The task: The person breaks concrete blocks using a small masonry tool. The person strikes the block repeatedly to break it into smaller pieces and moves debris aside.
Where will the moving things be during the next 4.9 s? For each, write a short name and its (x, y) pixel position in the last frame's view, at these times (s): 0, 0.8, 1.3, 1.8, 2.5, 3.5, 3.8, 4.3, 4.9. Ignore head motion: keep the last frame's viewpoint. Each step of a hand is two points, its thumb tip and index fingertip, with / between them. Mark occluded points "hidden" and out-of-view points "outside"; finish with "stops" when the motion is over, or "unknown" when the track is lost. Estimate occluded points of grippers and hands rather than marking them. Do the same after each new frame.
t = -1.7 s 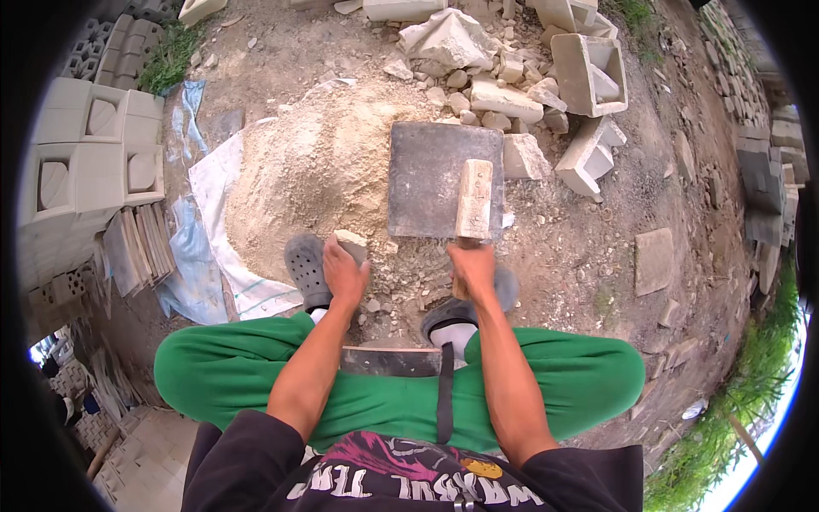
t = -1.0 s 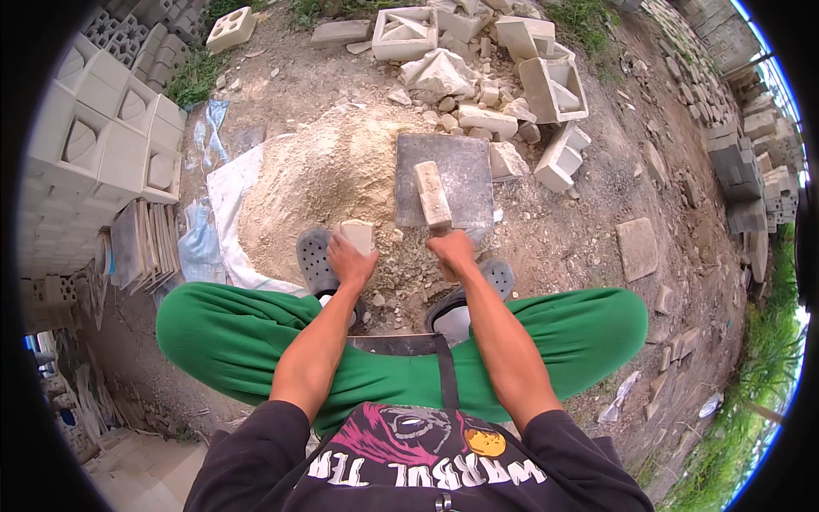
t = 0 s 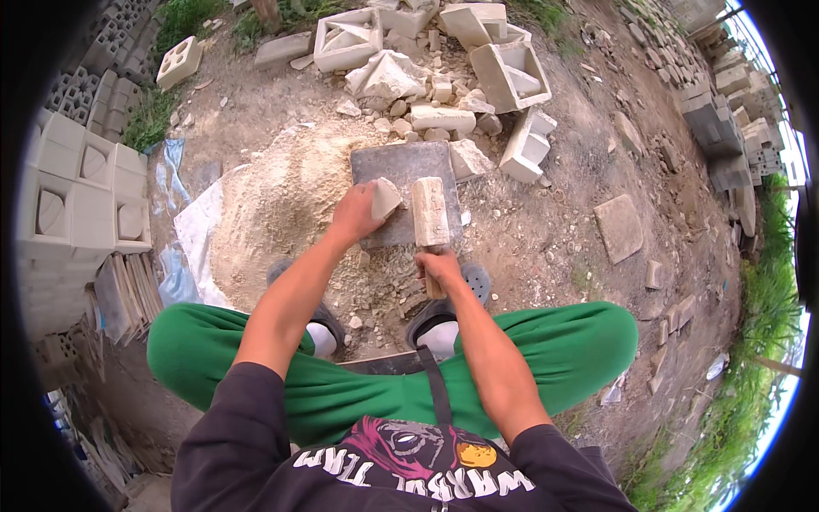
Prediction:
wooden block mallet: (430, 218) (424, 183) (443, 203) (436, 199) (413, 182) (413, 180) (400, 186) (403, 176) (410, 170)
left hand: (382, 224)/(375, 185) (381, 221)/(364, 191) (404, 205)/(405, 202) (389, 195)/(383, 172) (377, 219)/(362, 188) (365, 228)/(365, 198) (365, 228)/(365, 199) (359, 222)/(367, 196) (356, 220)/(373, 203)
right hand: (417, 255)/(421, 260) (415, 223)/(420, 228) (428, 240)/(433, 246) (421, 235)/(426, 242) (408, 225)/(415, 231) (397, 219)/(403, 223) (398, 226)/(404, 231) (397, 218)/(402, 224) (400, 215)/(405, 222)

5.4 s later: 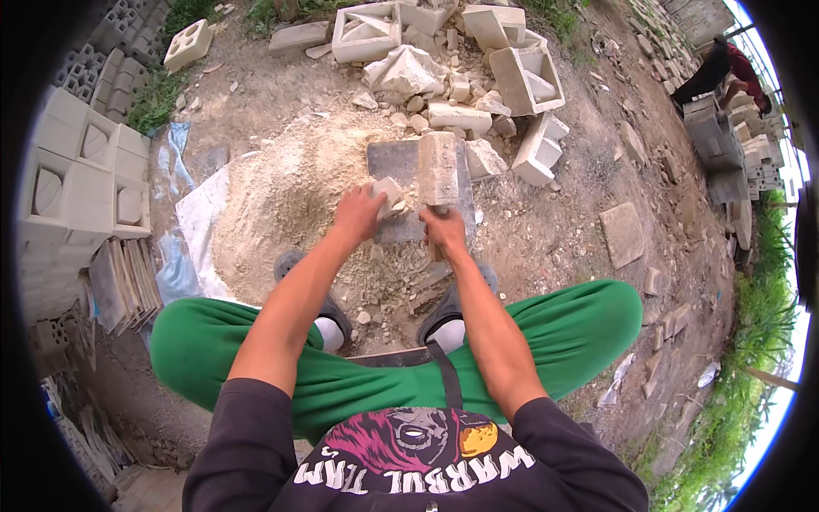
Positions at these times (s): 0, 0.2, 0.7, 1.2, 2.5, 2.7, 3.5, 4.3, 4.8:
wooden block mallet: (438, 174) (433, 189) (441, 189) (422, 188) (455, 195) (452, 198) (418, 182) (474, 194) (436, 177)
pale concrete chunk: (386, 195) (380, 191) (383, 197) (385, 203) (371, 202) (371, 201) (381, 204) (387, 202) (389, 202)
left hand: (376, 219)/(384, 200) (390, 213)/(394, 194) (408, 199)/(407, 185) (392, 222)/(387, 184) (402, 206)/(402, 197) (405, 199)/(404, 198) (386, 223)/(381, 191) stops
right hand: (420, 213)/(424, 221) (420, 225)/(425, 233) (425, 228)/(430, 235) (415, 227)/(419, 232) (438, 228)/(441, 233) (437, 234)/(441, 239) (417, 227)/(422, 231) (456, 227)/(459, 233) (424, 219)/(430, 226)

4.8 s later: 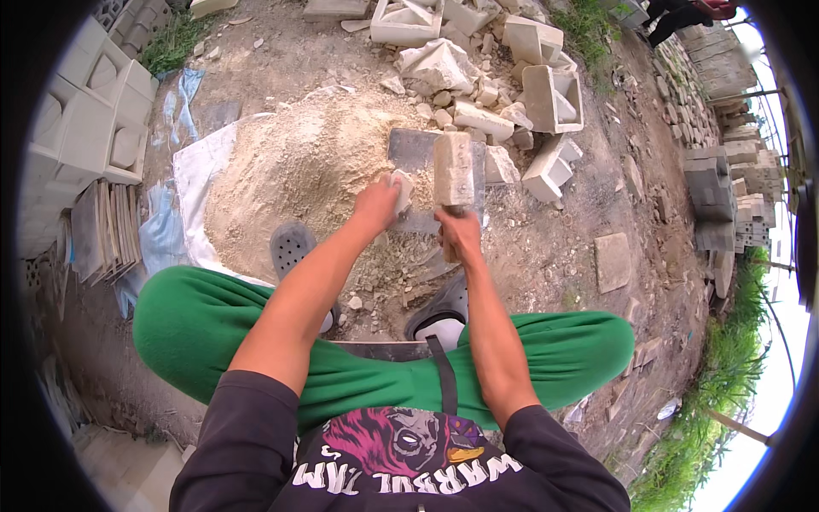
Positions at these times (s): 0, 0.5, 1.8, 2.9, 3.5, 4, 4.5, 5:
wooden block mallet: (453, 174) (443, 172) (432, 181) (425, 181) (442, 171) (448, 167) (439, 185) (437, 188)
left hand: (388, 208)/(395, 182) (387, 204)/(396, 180) (395, 216)/(400, 188) (387, 202)/(386, 198) stops
right hand: (434, 213)/(437, 221) (428, 211)/(430, 218) (418, 213)/(422, 220) (414, 222)/(417, 229) (422, 210)/(425, 218) (427, 206)/(430, 214) (424, 218)/(428, 225) (424, 219)/(428, 227)

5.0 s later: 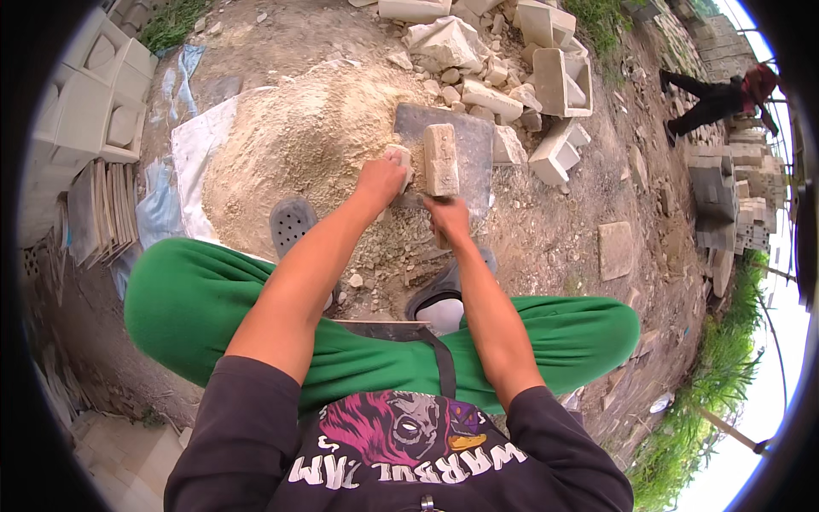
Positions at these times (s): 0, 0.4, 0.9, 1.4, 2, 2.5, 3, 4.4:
wooden block mallet: (442, 165) (440, 158) (470, 152) (451, 159) (455, 165) (450, 163) (449, 159) (479, 174)
left hand: (393, 176)/(394, 172) (393, 177)/(393, 173) (409, 199)/(399, 170) (388, 192)/(388, 165) (383, 191)/(391, 169) (383, 186)/(392, 169) (385, 191)/(394, 171) (398, 181)/(393, 148)
right hand: (427, 196)/(430, 205) (417, 197)/(419, 204) (445, 186)/(445, 194) (436, 197)/(438, 203) (455, 205)/(460, 209) (440, 202)/(443, 205) (440, 199)/(442, 205) (459, 211)/(463, 219)

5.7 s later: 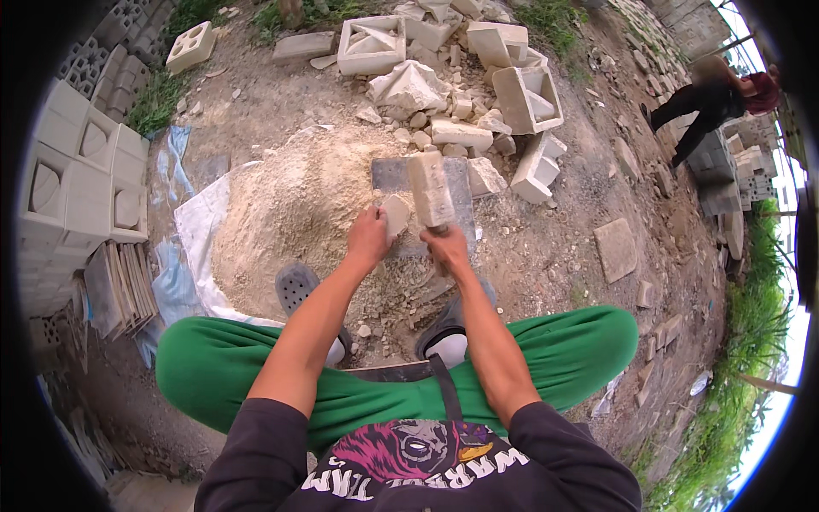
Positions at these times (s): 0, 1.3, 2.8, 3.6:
wooden block mallet: (431, 193) (460, 165) (440, 161) (440, 175)
left hand: (393, 238)/(382, 213) (390, 239)/(380, 214) (370, 226)/(379, 210) (370, 226)/(378, 213)
right hand: (424, 232)/(427, 236) (427, 208)/(430, 212) (425, 207)/(430, 214) (410, 216)/(419, 215)

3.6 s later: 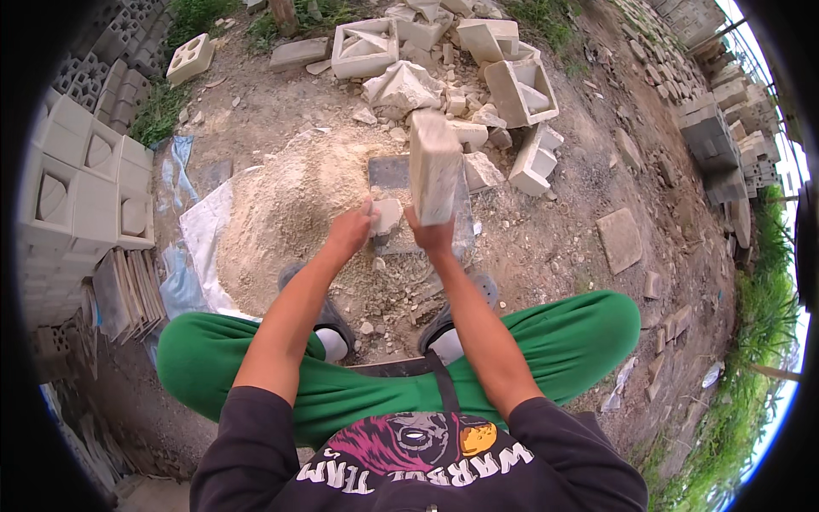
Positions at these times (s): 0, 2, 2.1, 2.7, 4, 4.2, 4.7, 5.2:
wooden block mallet: (434, 170) (423, 201) (422, 201) (445, 201) (457, 166) (414, 195) (415, 196) (427, 179)
left hand: (370, 225)/(377, 212) (375, 217)/(378, 209) (375, 220)/(377, 210) (388, 238)/(375, 216) stops
right hand: (405, 212)/(415, 211) (420, 242)/(426, 246) (420, 242)/(425, 245) (429, 237)/(432, 243) (419, 206)/(423, 207) (405, 236)/(410, 240) (406, 230)/(411, 236) (407, 222)/(412, 229)

